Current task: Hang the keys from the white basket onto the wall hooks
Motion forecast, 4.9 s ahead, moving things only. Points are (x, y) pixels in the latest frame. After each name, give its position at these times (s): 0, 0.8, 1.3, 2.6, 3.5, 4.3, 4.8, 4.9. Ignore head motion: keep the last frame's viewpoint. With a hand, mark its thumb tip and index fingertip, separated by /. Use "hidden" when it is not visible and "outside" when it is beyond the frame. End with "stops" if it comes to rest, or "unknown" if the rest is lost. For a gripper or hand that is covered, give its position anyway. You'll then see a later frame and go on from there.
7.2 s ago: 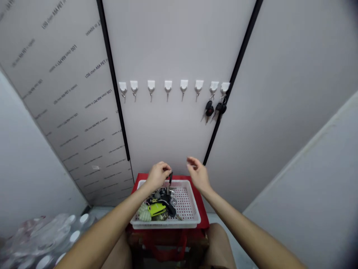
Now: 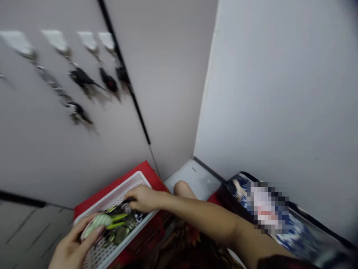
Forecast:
white plastic basket: (115, 223) (115, 223) (115, 223) (115, 223) (115, 223) (94, 234) (107, 226) (107, 229)
lanyard keychain with neon fob: (111, 220) (25, 220) (10, 195) (51, 156) stops
keys with brass ornament: hidden hidden hidden (111, 240) (92, 238) (77, 216) (90, 218) (95, 212)
left hand: (99, 227)/(99, 216) (32, 173)/(60, 168) outside (90, 226)/(97, 212) (85, 226)/(83, 224) (65, 229)/(70, 213) (108, 235)/(98, 219) (109, 233)/(98, 219)
right hand: (129, 206)/(121, 203) outside outside (124, 219)/(120, 207) (94, 225)/(87, 220) (76, 204)/(79, 209) (96, 194)/(99, 196) (100, 185)/(104, 188)

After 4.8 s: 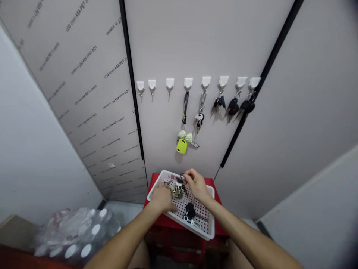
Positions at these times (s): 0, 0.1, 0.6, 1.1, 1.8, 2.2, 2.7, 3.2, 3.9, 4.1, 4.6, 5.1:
white plastic basket: (182, 205) (183, 207) (182, 203) (185, 207) (183, 201) (183, 201) (186, 201) (184, 191) stops
keys with brass ornament: (177, 190) (180, 188) (184, 185) (182, 181) (167, 113) stops
black and silver keys on ring: (191, 213) (191, 213) (191, 213) (191, 213) (191, 213) (191, 213) (191, 213) (196, 203) (157, 125) (150, 104) (153, 106) (153, 106)
left hand: (179, 211)/(172, 194) (181, 211)/(172, 194) (181, 211)/(173, 193) (182, 212)/(175, 195) (166, 107)/(168, 107) (161, 134)/(158, 128) (156, 193)/(160, 182) (165, 192)/(171, 185) (156, 129)/(158, 127) (148, 107)/(150, 106) (146, 127)/(145, 121) (158, 186)/(164, 182)
right hand: (187, 177)/(187, 181) (191, 174)/(190, 177) (192, 173)/(192, 175) (179, 167)/(179, 169) (169, 93)/(167, 93) (183, 116)/(179, 112) (210, 186)/(204, 180) (198, 200)/(189, 200) (162, 118)/(160, 116) (154, 96)/(151, 94) (159, 111)/(154, 105) (161, 194)/(161, 188)

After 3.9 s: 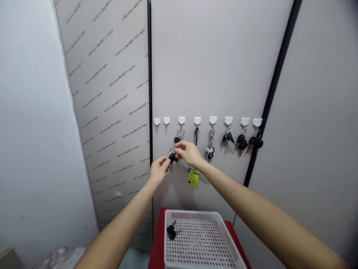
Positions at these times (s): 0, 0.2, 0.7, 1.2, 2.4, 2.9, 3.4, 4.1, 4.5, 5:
lanyard keychain with neon fob: (194, 173) (194, 173) (194, 173) (194, 173) (194, 173) (194, 173) (194, 173) (194, 173) (195, 171) (204, 152)
black and silver keys on ring: (172, 158) (166, 138) (167, 137) (167, 137) (167, 137) (167, 137) (167, 137) (167, 137) (167, 137) (171, 132)
small black keys: (172, 232) (172, 232) (172, 232) (172, 229) (158, 143) (155, 134) (158, 134) (158, 134) (158, 134) hidden
left hand: (170, 161)/(171, 158) (163, 139)/(165, 139) (160, 157)/(159, 151) (169, 224)/(175, 220) (156, 149)/(157, 144) (153, 140)/(154, 134) (174, 194)/(168, 177) (218, 168)/(198, 139) (171, 139)/(163, 133) (174, 127)/(171, 128)
right hand: (175, 150)/(174, 149) (169, 131)/(167, 129) (173, 144)/(169, 138) (172, 237)/(171, 228) (161, 141)/(158, 139) (157, 130)/(155, 129) (201, 220)/(188, 197) (220, 165)/(221, 141) (199, 150)/(200, 144) (206, 120)/(200, 122)

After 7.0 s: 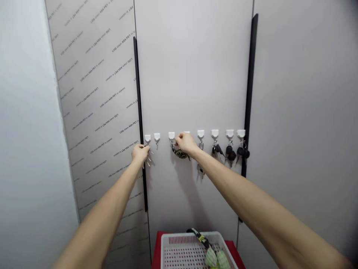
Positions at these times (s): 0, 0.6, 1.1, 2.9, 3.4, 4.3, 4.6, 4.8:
black car keys: (243, 152) (243, 152) (243, 152) (243, 144) (220, 132) hidden hidden hidden
keys with brass ornament: (180, 151) (183, 235) outside stops
black and silver keys on ring: (148, 157) (175, 238) hidden hidden hidden hidden hidden hidden
small black keys: (145, 148) (173, 223) hidden hidden hidden hidden hidden hidden
left hand: (148, 148)/(146, 147) (178, 225)/(178, 221) (200, 175)/(195, 170) unknown
right hand: (176, 138)/(175, 141) (183, 220)/(177, 220) (221, 151)/(224, 142) (249, 149)/(243, 146) (226, 142)/(217, 139) (232, 161)/(228, 186) (217, 183)/(219, 209) (198, 235)/(208, 250)

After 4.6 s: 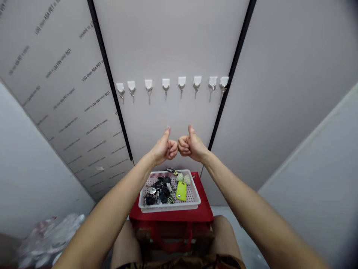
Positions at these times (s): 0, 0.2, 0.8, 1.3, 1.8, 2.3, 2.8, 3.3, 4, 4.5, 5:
black car keys: hidden hidden hidden (168, 182) (196, 134) (222, 98) (220, 103) (220, 103) (220, 103) hidden hidden
bunch of slim black-headed keys: hidden hidden hidden hidden hidden hidden hidden hidden (176, 153) (211, 107) (209, 100)
left hand: (168, 129)/(172, 151) (168, 164)/(165, 173) (160, 182)/(163, 178) (166, 179)/(166, 182) (197, 128)/(198, 127) (221, 103)/(225, 94) (157, 173)/(160, 169) (156, 182)/(160, 177) (176, 157)/(177, 148) (210, 117)/(210, 105) (207, 111)/(208, 102)
right hand: (188, 127)/(186, 147) (169, 168)/(177, 176) (169, 179)/(165, 180) (171, 182)/(166, 181) (202, 125)/(200, 127) (229, 88)/(226, 90) (184, 165)/(180, 164) (162, 177)/(161, 178) (180, 149)/(177, 151) (219, 98)/(216, 100) (216, 90)/(211, 92)

